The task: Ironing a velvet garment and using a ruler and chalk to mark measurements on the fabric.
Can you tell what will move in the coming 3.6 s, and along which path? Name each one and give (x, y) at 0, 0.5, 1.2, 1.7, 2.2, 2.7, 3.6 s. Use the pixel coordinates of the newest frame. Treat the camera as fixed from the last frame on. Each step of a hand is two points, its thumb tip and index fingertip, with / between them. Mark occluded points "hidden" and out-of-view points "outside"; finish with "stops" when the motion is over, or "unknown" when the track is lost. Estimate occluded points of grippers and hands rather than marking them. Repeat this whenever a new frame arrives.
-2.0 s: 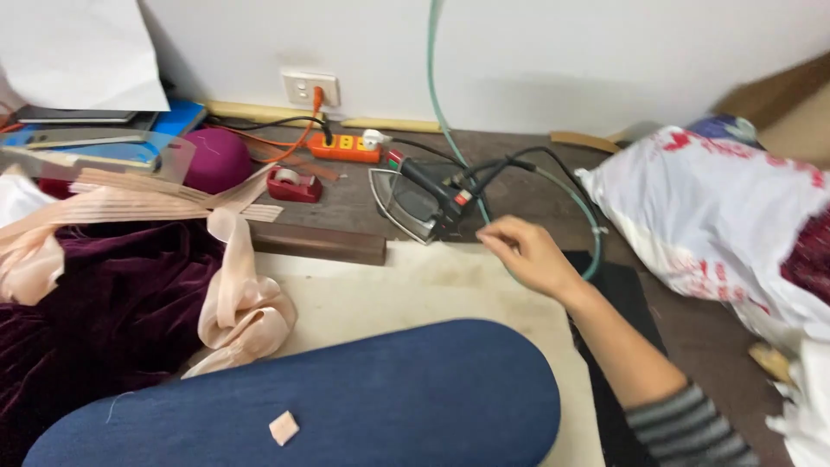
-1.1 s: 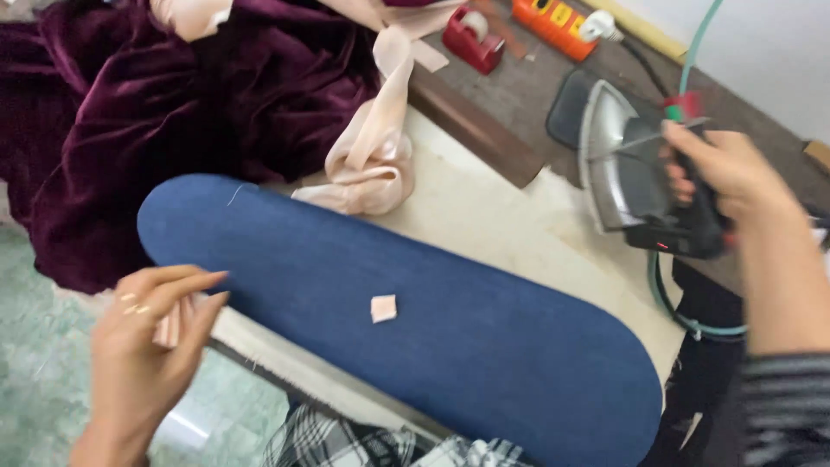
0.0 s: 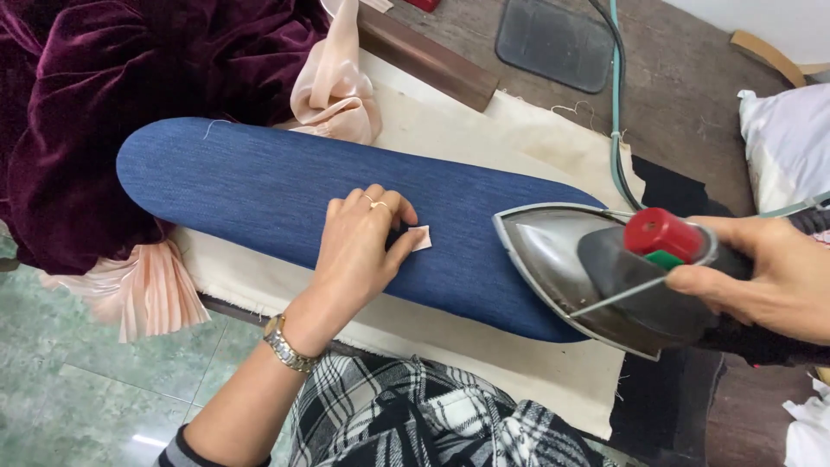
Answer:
steam iron with red knob: (616, 275) (574, 281) (505, 269) (470, 249) (472, 258) (484, 253) (642, 100)
small pink fabric square: (420, 237) (421, 237) (418, 232) hidden hidden hidden (393, 240)
left hand: (423, 232)/(410, 231) (408, 247)/(414, 235) (403, 245)/(403, 228) (329, 175)/(324, 188) (314, 170)/(314, 184) (297, 169)/(299, 185) (390, 207)/(379, 219)
right hand: (671, 275)/(659, 261) (613, 282)/(604, 273) (531, 280)/(579, 273) (478, 255)/(540, 237) (478, 260)/(549, 252) (469, 234)/(541, 234) (634, 60)/(649, 83)

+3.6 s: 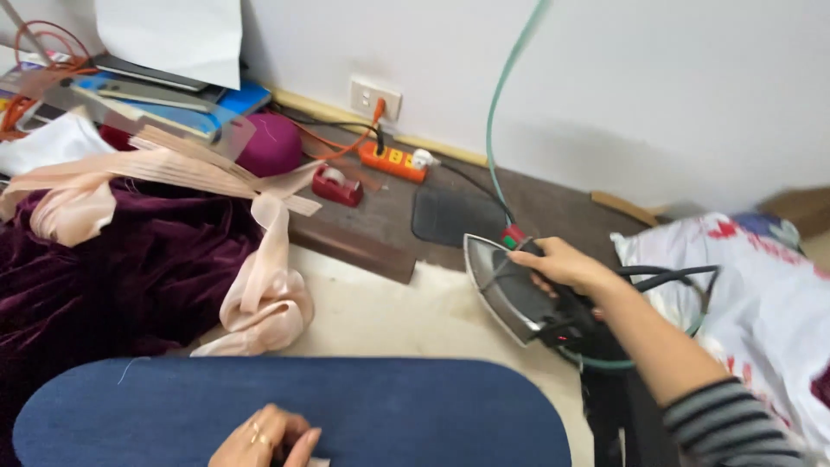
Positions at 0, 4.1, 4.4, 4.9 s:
steam iron with red knob: (521, 288) (390, 207) stops
left hand: (316, 423)/(304, 438) outside outside outside
right hand: (511, 252)/(527, 267) outside outside outside

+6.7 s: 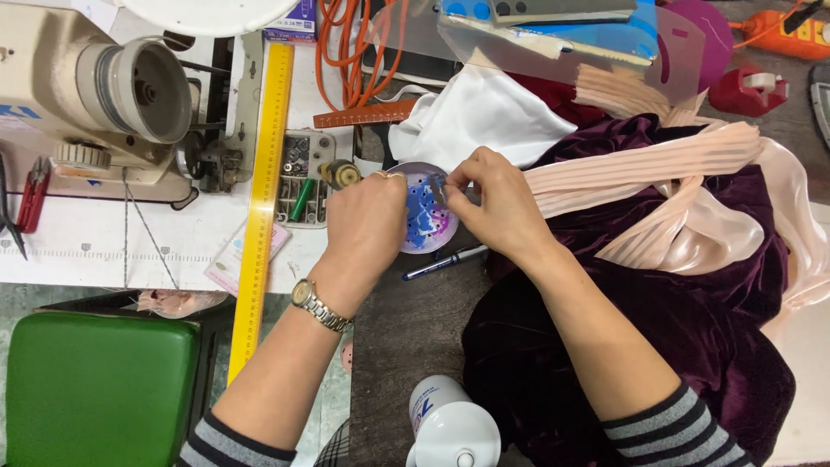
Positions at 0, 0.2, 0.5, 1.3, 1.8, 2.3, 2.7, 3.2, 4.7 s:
double-edge razor blade: (438, 189) (449, 186) (462, 178) (467, 177) (468, 177) (467, 181) (469, 180) (467, 185) (437, 207)
white tailor's chalk: hidden hidden hidden (425, 239) (425, 239) (425, 239) (425, 239) hidden (396, 222)
left hand: (395, 211)/(397, 199) (402, 211)/(415, 189) (421, 224)/(435, 217) (411, 247)/(421, 227) (409, 243)/(419, 230) (415, 241)/(428, 224) (408, 230)/(418, 224) (421, 234)/(438, 226) (406, 228)/(404, 216)
right hand: (448, 193)/(451, 194) (461, 189)/(459, 192) (474, 179)/(470, 180) (476, 181)/(472, 180) (475, 180)/(473, 179) (476, 183)/(473, 181) (478, 184)/(474, 182) (477, 189)/(472, 186) (440, 213)/(435, 199)

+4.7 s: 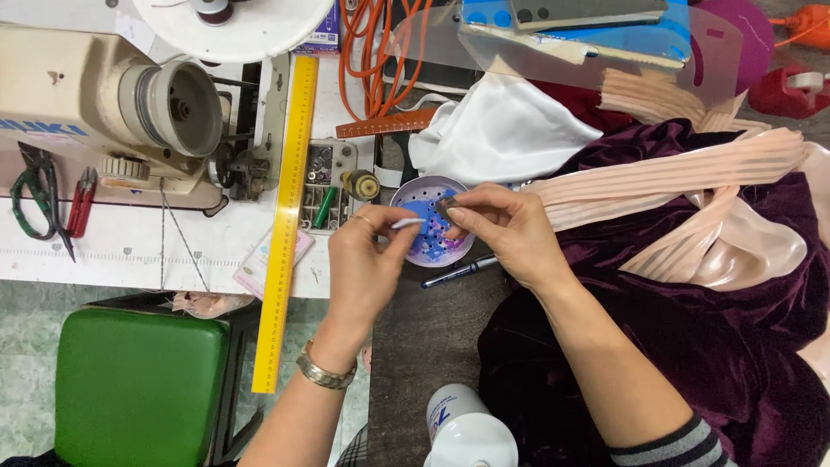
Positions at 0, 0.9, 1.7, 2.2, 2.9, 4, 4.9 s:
double-edge razor blade: (447, 208) (429, 241) (437, 232) (436, 236) (439, 228) (434, 245) (450, 207)
left hand: (416, 228)/(415, 217) (422, 226)/(417, 201) (422, 228)/(416, 202) (424, 231)/(417, 202) (421, 233)/(415, 203) (423, 234)/(417, 204) (427, 229)/(414, 188)
right hand: (450, 214)/(446, 200) (435, 241)/(429, 249) (443, 228)/(437, 233) (442, 232)/(439, 239) (444, 230)/(438, 238) (437, 242)/(433, 248) (460, 210)/(457, 213)

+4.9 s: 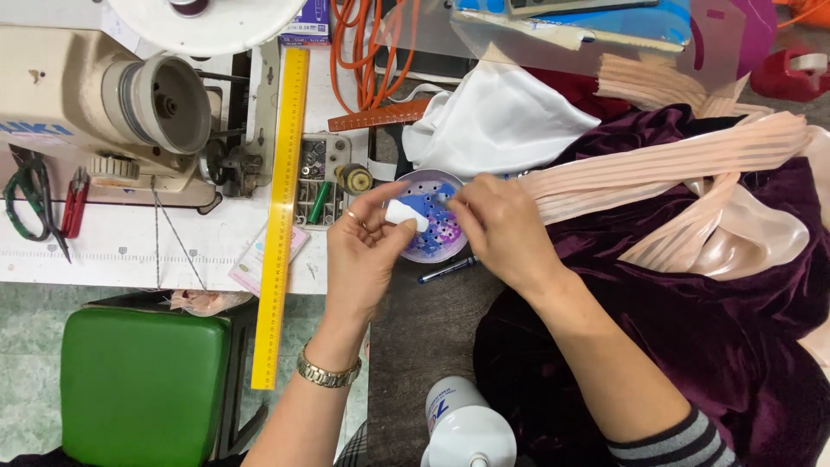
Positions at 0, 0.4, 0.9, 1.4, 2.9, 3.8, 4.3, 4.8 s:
double-edge razor blade: (445, 198) (441, 201) (433, 228) (435, 235) (436, 234) (436, 237) (441, 228) (439, 237)
left hand: (421, 221)/(408, 180) (423, 231)/(414, 200) (416, 215)/(421, 211) (421, 220)/(429, 215) (420, 220)/(427, 212) (421, 220)/(427, 214) (425, 225)/(432, 217) (415, 221)/(423, 214)
right hand: (455, 201)/(452, 204) (453, 200)/(452, 202) (442, 226)/(436, 230) (441, 233)/(441, 245) (444, 230)/(443, 239) (447, 234)/(441, 240) (448, 225)/(445, 230) (448, 238)/(445, 242)

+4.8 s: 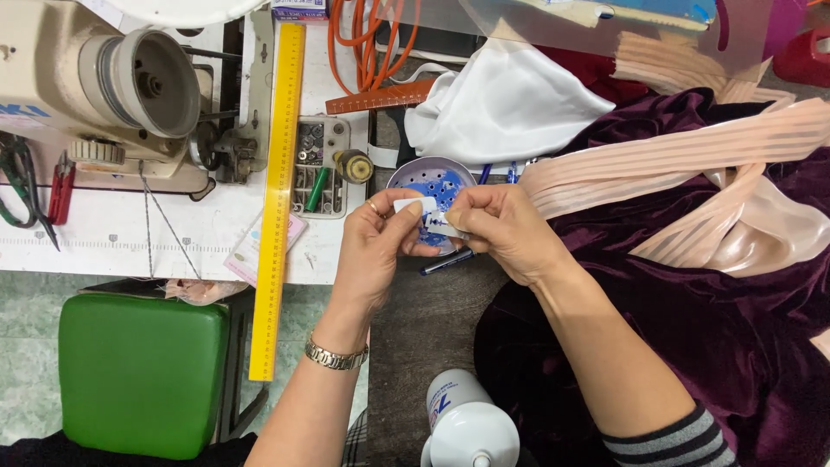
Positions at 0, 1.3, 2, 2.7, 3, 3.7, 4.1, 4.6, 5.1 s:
double-edge razor blade: (442, 224) (434, 232) (440, 222) (439, 220) (444, 207) (441, 215) (440, 225) stops
right hand: (452, 225)/(448, 230) (432, 233)/(427, 232) (444, 220)/(442, 231) (444, 219)/(441, 229) (448, 208)/(446, 219) (443, 214)/(441, 222) stops

